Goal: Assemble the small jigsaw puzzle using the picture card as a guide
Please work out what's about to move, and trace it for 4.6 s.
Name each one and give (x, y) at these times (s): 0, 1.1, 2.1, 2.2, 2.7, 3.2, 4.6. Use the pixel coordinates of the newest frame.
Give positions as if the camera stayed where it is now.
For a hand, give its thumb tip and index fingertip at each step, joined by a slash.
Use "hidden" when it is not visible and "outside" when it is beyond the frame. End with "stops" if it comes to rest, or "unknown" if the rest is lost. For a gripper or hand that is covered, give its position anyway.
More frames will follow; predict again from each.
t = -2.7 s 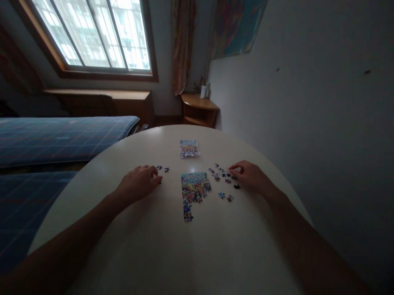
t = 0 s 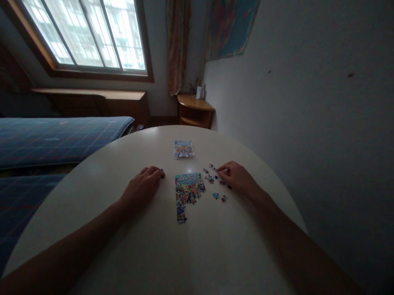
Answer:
blue and white jigsaw piece: (215, 170) (215, 170) (215, 172) (214, 172) (214, 173) (212, 175) (193, 201)
left hand: (158, 178)/(164, 177) (158, 178)/(164, 177) (158, 177)/(164, 177) (158, 178)/(164, 177) (159, 178)/(165, 177) (179, 197)/(187, 192) (182, 205)/(195, 204)
right hand: (220, 173)/(218, 172) (220, 172)/(218, 170) (216, 174)/(216, 173) (216, 174)/(215, 172) (216, 175)/(216, 175) (214, 177)/(214, 177) (197, 205)/(196, 205)

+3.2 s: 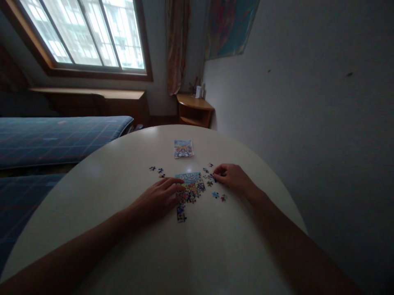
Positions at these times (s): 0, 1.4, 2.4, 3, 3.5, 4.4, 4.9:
blue and white jigsaw piece: (212, 175) (193, 200) (195, 202) stops
white and navy jigsaw piece: hidden (220, 177) (220, 177) (220, 177) (220, 177) (215, 180) (212, 179)
left hand: (179, 197)/(187, 192) (182, 204)/(195, 203) (181, 206)/(195, 204) (181, 211)/(195, 205) (177, 195)/(184, 191) (160, 175)/(162, 173) (162, 177)/(163, 177)
right hand: (214, 176)/(214, 176) (197, 205)/(196, 205) (202, 215)/(201, 210) (216, 188)/(213, 188) (216, 185)/(212, 179) stops

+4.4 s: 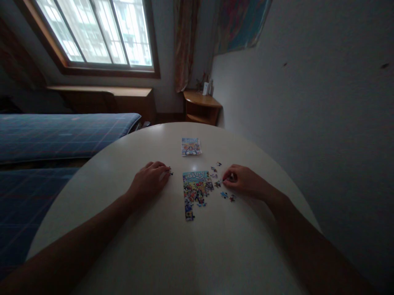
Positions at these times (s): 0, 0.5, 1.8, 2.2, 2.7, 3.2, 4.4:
white and navy jigsaw piece: (224, 180) (221, 179) (208, 209) stops
dark multicolored jigsaw piece: (171, 174) (171, 174) hidden hidden (187, 184) (195, 192) (198, 199)
left hand: (168, 173)/(169, 171) (169, 174)/(171, 175) (168, 175)/(171, 174) (165, 173)/(170, 171) (183, 184)/(188, 183) (192, 194)/(195, 190) (196, 204)/(196, 204)
right hand: (225, 182)/(224, 182) (224, 182)/(222, 181) (213, 212)/(210, 211) (219, 198)/(219, 200) (214, 192)/(214, 194) (197, 196)/(200, 195) (201, 201)/(199, 199)

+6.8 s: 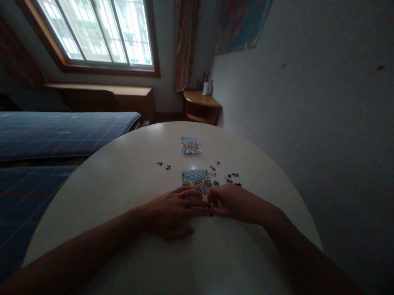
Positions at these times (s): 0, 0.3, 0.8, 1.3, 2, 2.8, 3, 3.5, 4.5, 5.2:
navy-striped jigsaw edge piece: (235, 175) (235, 175) (235, 175) (235, 175) (230, 177) (200, 192) (199, 201) (198, 209) stops
pale jigsaw piece with dark tip: (218, 163) (218, 163) (218, 163) (218, 163) (218, 163) (218, 163) (218, 163) (218, 163) (225, 172) (225, 172)
left hand: (191, 234)/(213, 215) (192, 238)/(212, 216) (195, 243)/(213, 215) (194, 244)/(213, 216) (189, 210)/(200, 201) (196, 195)/(198, 194) (197, 206)/(199, 202) (196, 213)/(199, 209) (194, 215)/(200, 214) (198, 210)/(203, 210)
right hand: (213, 211)/(211, 207) (213, 207)/(212, 208) (217, 207)/(219, 204) (229, 178)/(226, 176) (231, 181)/(229, 179) (200, 194)/(203, 196) (219, 181)/(220, 182) (221, 167)/(217, 163) (225, 174)/(225, 173) (225, 174)/(225, 172)

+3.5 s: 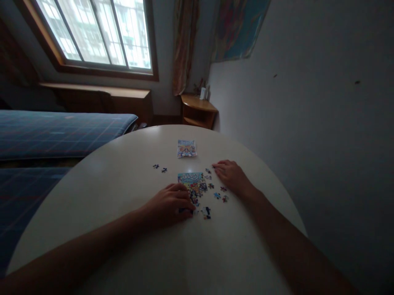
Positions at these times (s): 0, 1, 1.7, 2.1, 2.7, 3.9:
pale jigsaw piece with dark tip: (214, 166) (220, 175) (221, 175) (219, 175) (196, 211) (200, 211)
left hand: (191, 215)/(195, 211) (189, 217)/(196, 216) (193, 212)/(198, 212) (189, 208)/(195, 206) (172, 222)/(195, 217) (157, 168)/(159, 160)
right hand: (216, 170)/(213, 166) (221, 176)/(221, 175) (221, 177)/(221, 175) (221, 178)/(218, 174) (200, 218)/(195, 217) (204, 205)/(202, 203)

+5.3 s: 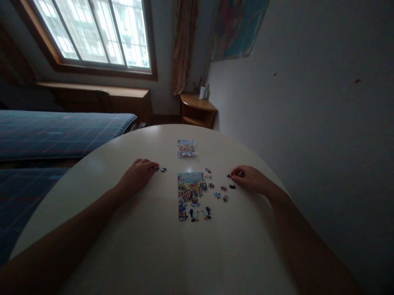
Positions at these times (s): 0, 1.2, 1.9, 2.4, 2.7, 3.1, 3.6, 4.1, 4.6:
black jigsaw edge piece: (232, 187) (228, 190) (200, 217) stops
left hand: (155, 168)/(159, 169) (187, 227)/(199, 222) (185, 230)/(196, 222) (186, 231)/(199, 221) (187, 231)/(199, 222) (188, 232)/(199, 222) stops
right hand: (233, 177)/(231, 177) (230, 193)/(229, 193) (205, 217)/(202, 219) (203, 214)/(200, 218) (211, 219)/(207, 211) (212, 221)/(208, 213) (207, 218)/(207, 213) stops

